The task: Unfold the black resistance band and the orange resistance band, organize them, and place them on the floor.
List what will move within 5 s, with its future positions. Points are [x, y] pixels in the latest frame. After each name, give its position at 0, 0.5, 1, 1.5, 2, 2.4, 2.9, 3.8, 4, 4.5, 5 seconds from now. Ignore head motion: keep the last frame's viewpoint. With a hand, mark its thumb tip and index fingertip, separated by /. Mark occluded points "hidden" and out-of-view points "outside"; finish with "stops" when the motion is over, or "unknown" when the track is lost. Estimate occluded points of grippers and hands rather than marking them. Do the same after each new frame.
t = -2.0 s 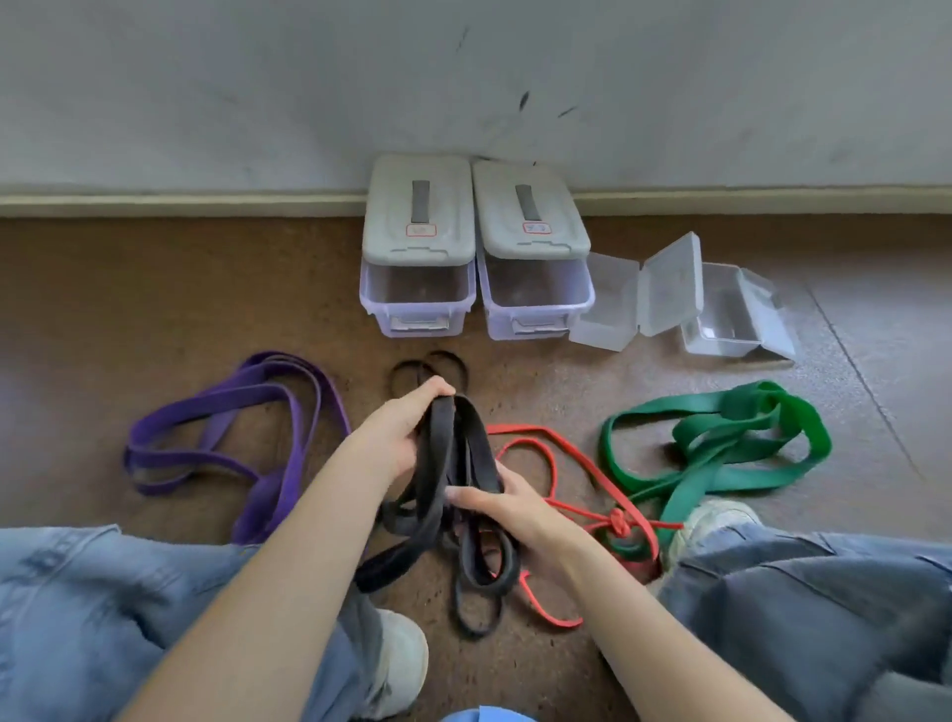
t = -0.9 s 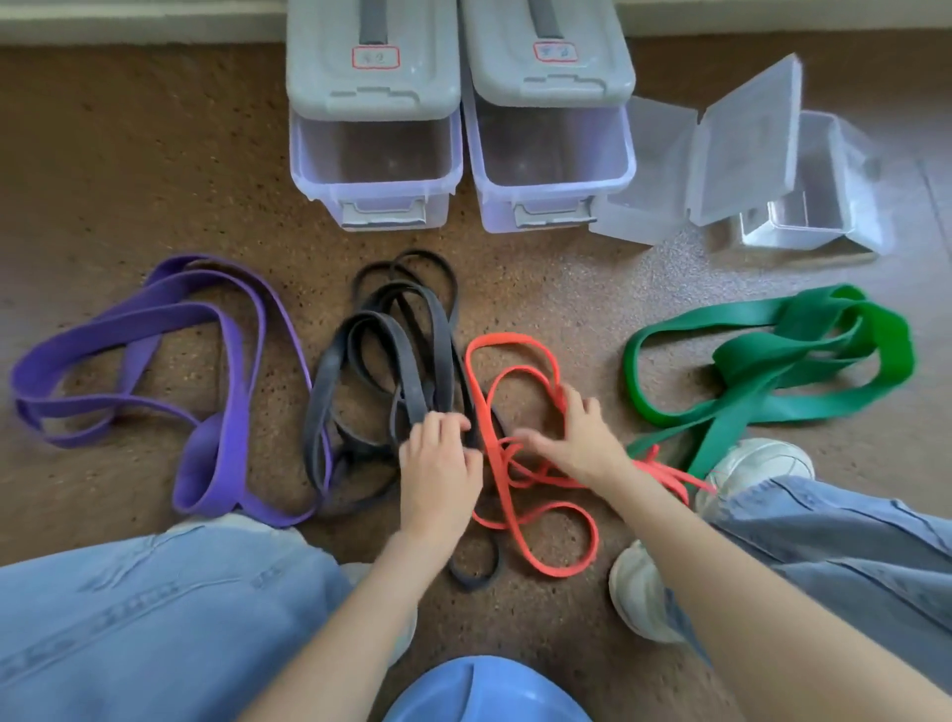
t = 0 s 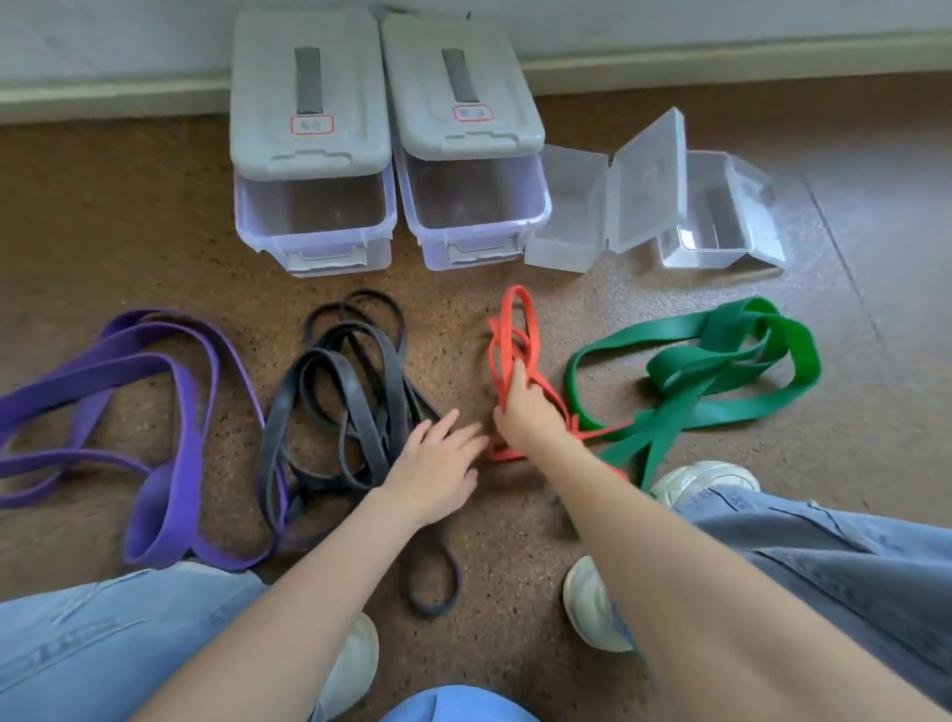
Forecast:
orange resistance band: [521, 372] [495, 441] [494, 452] [494, 424] stops
purple resistance band: [134, 432] [134, 432] [134, 432] [121, 424] [137, 436] [101, 381] [97, 406] [81, 418] stops
green resistance band: [692, 375] [692, 375] [692, 375] [692, 375] [692, 375] [692, 375] [692, 375] [692, 375] [694, 384] [695, 394] [723, 341]
left hand: [476, 462]/[489, 426] [434, 474]/[439, 450] [430, 456]/[441, 429] [173, 460]/[120, 447] [70, 418]/[4, 388] [37, 385]/[3, 358] [43, 453]/[53, 425] [462, 393]/[460, 366] [538, 404]/[546, 378] [648, 409]/[635, 348] [740, 432]/[720, 388]
right hand: [498, 410]/[523, 358] [475, 432]/[509, 393] [505, 413]/[521, 405] [209, 424]/[237, 369] [172, 432]/[192, 362] [103, 365]/[170, 322] [68, 456]/[101, 400] [576, 407]/[590, 394] [587, 452]/[600, 432] [711, 386]/[776, 386] [716, 328]/[719, 276]

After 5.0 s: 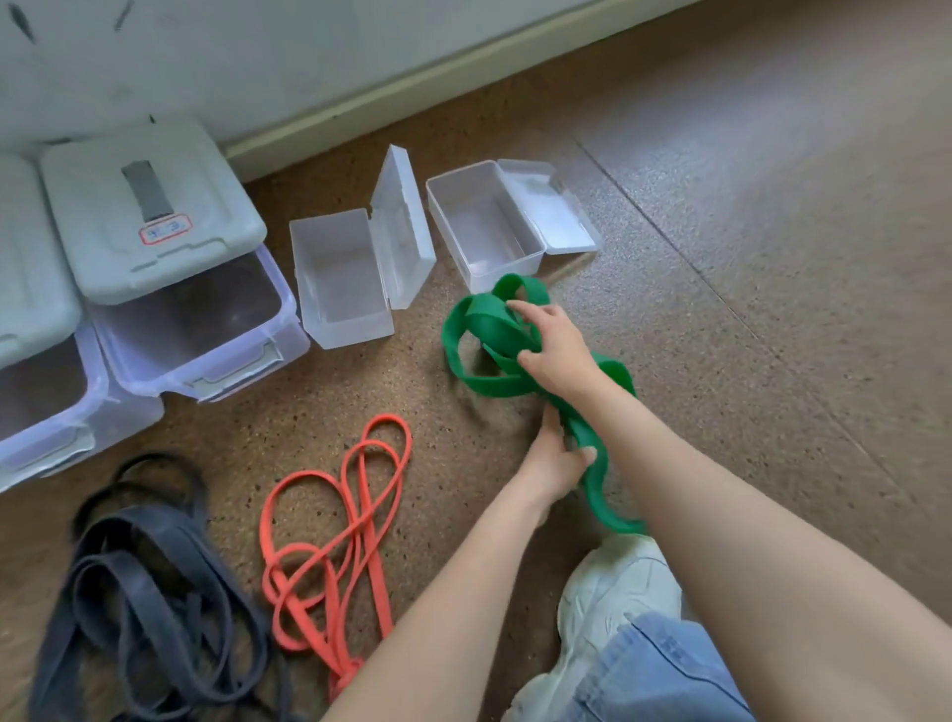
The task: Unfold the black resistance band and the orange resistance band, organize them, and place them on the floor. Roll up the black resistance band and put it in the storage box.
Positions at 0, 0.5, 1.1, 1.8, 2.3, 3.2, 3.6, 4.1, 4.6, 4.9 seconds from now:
wide black resistance band: [149, 603] [149, 603] [149, 603] [154, 618] outside outside hidden hidden outside hidden
orange resistance band: [335, 551] [335, 551] [353, 569] [404, 516] stops
green resistance band: [535, 365] [604, 397] [551, 475] stops
left hand: [589, 453]/[563, 407] [484, 445]/[483, 422] [360, 569]/[338, 533] [113, 667]/[147, 626] outside outside unknown
right hand: [523, 354]/[507, 297] [530, 377]/[549, 328] [363, 528]/[355, 498] outside/[244, 663] outside unknown

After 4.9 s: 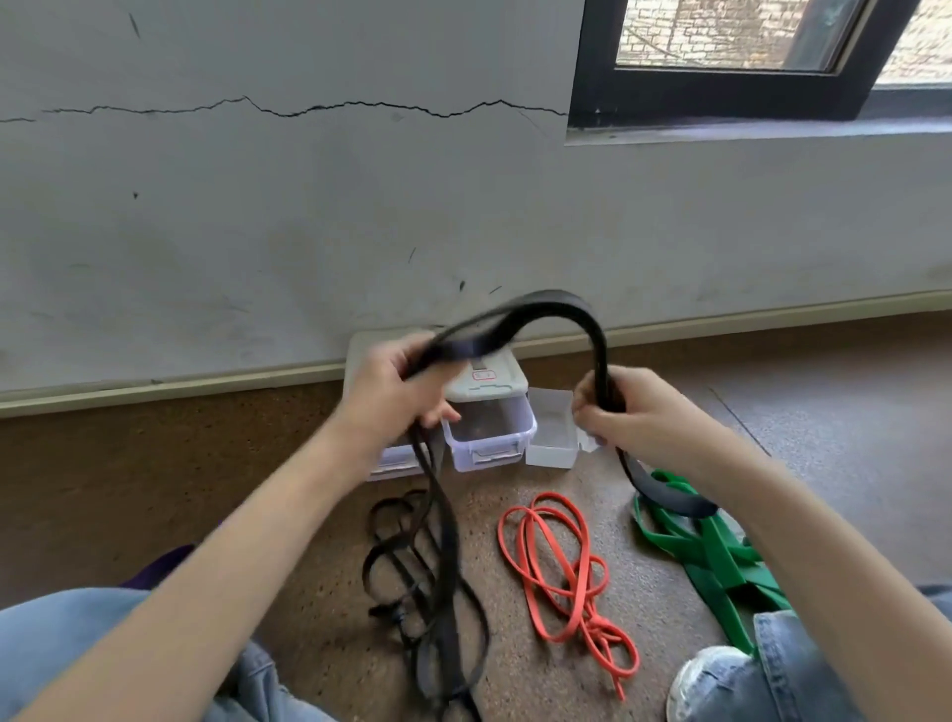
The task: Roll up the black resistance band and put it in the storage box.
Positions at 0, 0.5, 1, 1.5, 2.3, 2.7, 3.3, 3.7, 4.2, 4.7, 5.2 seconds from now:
wide black resistance band: [498, 335] [497, 421] [527, 362] [483, 434] [494, 533] [543, 403] [548, 515] [517, 544] [602, 553] [544, 531] [583, 566]
left hand: [466, 374]/[467, 372] [488, 440]/[486, 446] [470, 390]/[469, 405] [497, 444]/[482, 447] [492, 441]/[484, 449] [446, 437]/[436, 458] [471, 487]/[455, 502] [514, 465]/[521, 464] [497, 420]/[499, 443] [522, 455]/[529, 430] [473, 438]/[481, 437]
right hand: [559, 414]/[564, 415] [503, 422]/[502, 432] [563, 451]/[572, 442] [489, 448]/[492, 451] [494, 465]/[501, 473] [578, 407]/[582, 418] [554, 419]/[553, 420] [501, 501]/[482, 438] [517, 432]/[497, 419] [511, 413]/[501, 397] [476, 478]/[492, 419]

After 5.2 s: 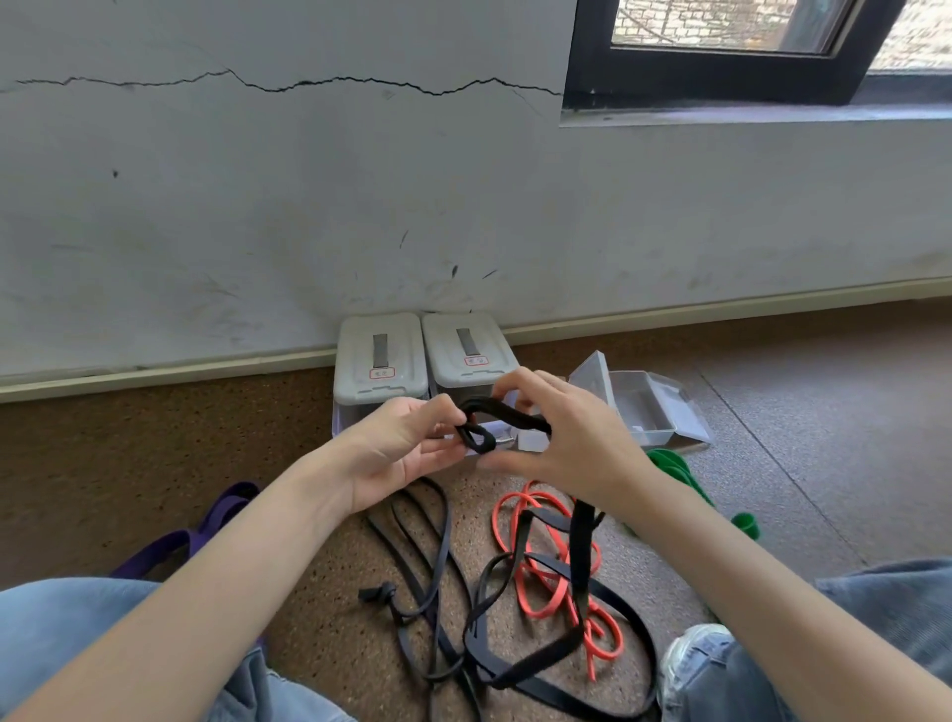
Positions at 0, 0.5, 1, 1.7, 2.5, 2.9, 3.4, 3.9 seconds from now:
wide black resistance band: [577, 543] [565, 554] [523, 500] [485, 422] [497, 462] [494, 423] [489, 409] [487, 416]
left hand: [468, 418]/[476, 417] [500, 506]/[513, 490] [483, 391]/[492, 382] [477, 378]/[480, 359] [493, 446]/[494, 423] [479, 398]/[483, 392] [490, 423]/[499, 395] [471, 401]/[477, 381]
right hand: [471, 457]/[487, 399] [489, 493]/[461, 465] [481, 423]/[507, 397] [507, 395]/[523, 378] [498, 438]/[490, 411] [497, 423]/[512, 397] [510, 410]/[520, 383] [516, 416]/[526, 381]

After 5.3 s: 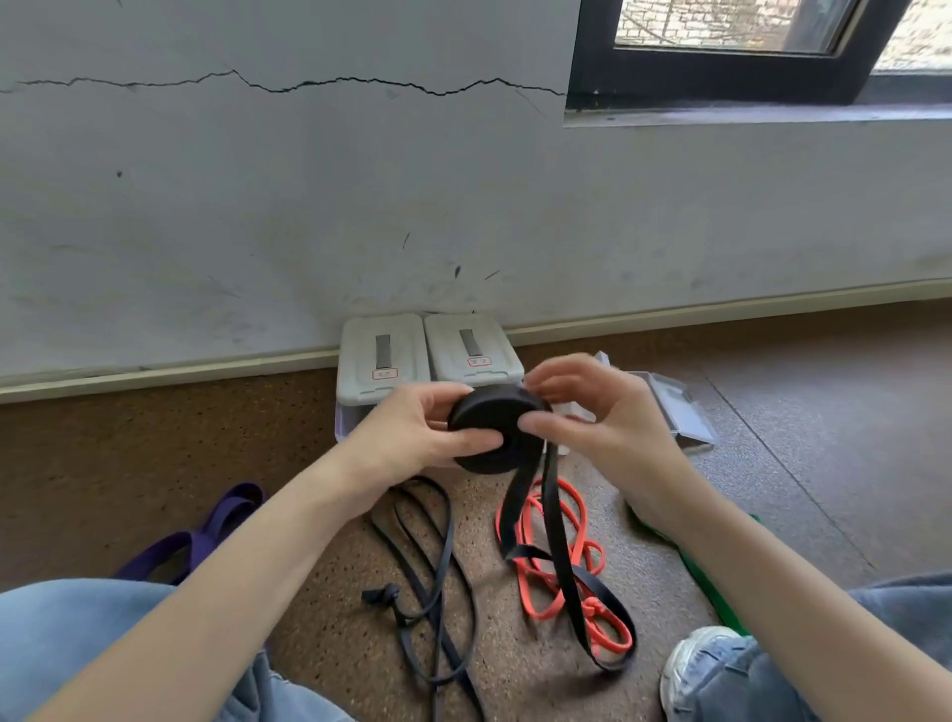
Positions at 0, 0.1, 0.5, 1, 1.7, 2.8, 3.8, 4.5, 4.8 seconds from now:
wide black resistance band: [500, 432] [491, 391] [492, 390] [507, 412] [503, 416] [504, 422] [504, 373] [503, 442] [472, 378]
left hand: [504, 445]/[511, 404] [479, 398]/[487, 362] [480, 392]/[490, 367] [503, 438]/[505, 389] [493, 426]/[498, 387] [497, 388]/[509, 373] [467, 360]/[475, 346] [507, 428]/[516, 402] [452, 360]/[469, 349]
right hand: [519, 424]/[525, 388] [527, 404]/[543, 374] [505, 422]/[523, 399] [525, 394]/[521, 363] [536, 419]/[529, 381] [525, 397]/[523, 355] [521, 422]/[539, 404] [530, 411]/[526, 379] [518, 411]/[533, 389]

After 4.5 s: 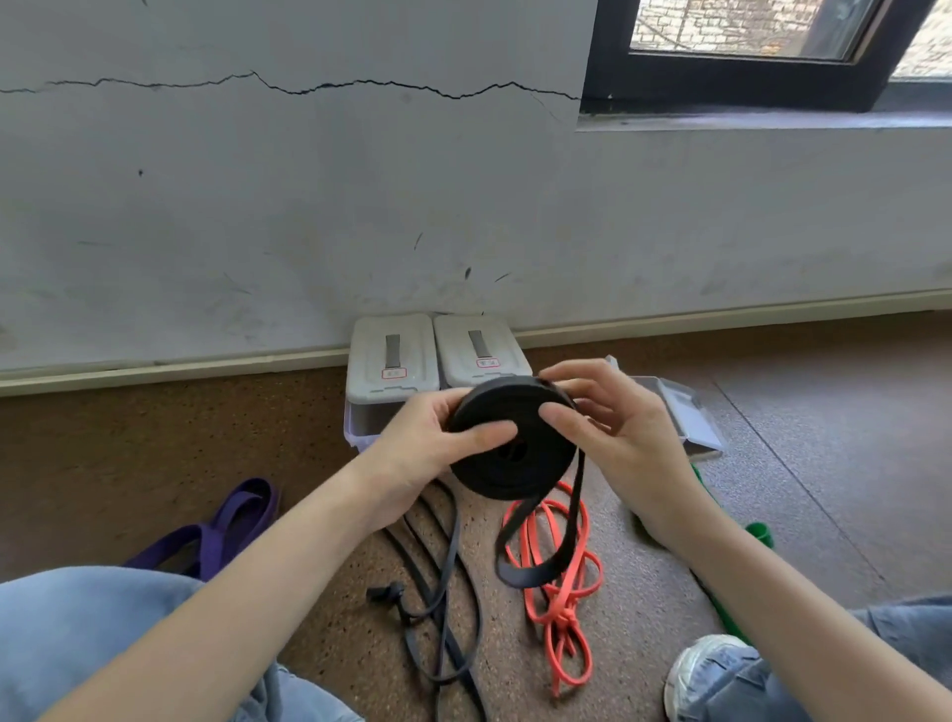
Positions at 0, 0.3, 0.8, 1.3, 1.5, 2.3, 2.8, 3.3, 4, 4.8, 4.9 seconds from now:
wide black resistance band: [513, 441] [484, 377] [487, 424] [481, 441] [478, 437] [527, 461] [493, 469] [503, 435] [477, 415] stops
left hand: [517, 427]/[526, 402] [465, 359]/[481, 349] [466, 371]/[482, 352] [493, 379]/[498, 382] [475, 384]/[484, 391] [529, 426]/[537, 393] [476, 433]/[478, 423] [460, 429]/[471, 427] [467, 439]/[469, 433] [441, 427]/[446, 413] [424, 459]/[433, 446]
right hand: [541, 411]/[538, 379] [528, 411]/[543, 389] [538, 413]/[539, 379] [521, 431]/[529, 393] [502, 445]/[506, 392] [549, 406]/[522, 390] [464, 523]/[514, 429] [490, 462]/[509, 436] [469, 425]/[491, 410] [496, 419]/[496, 418] [494, 440]/[489, 439]

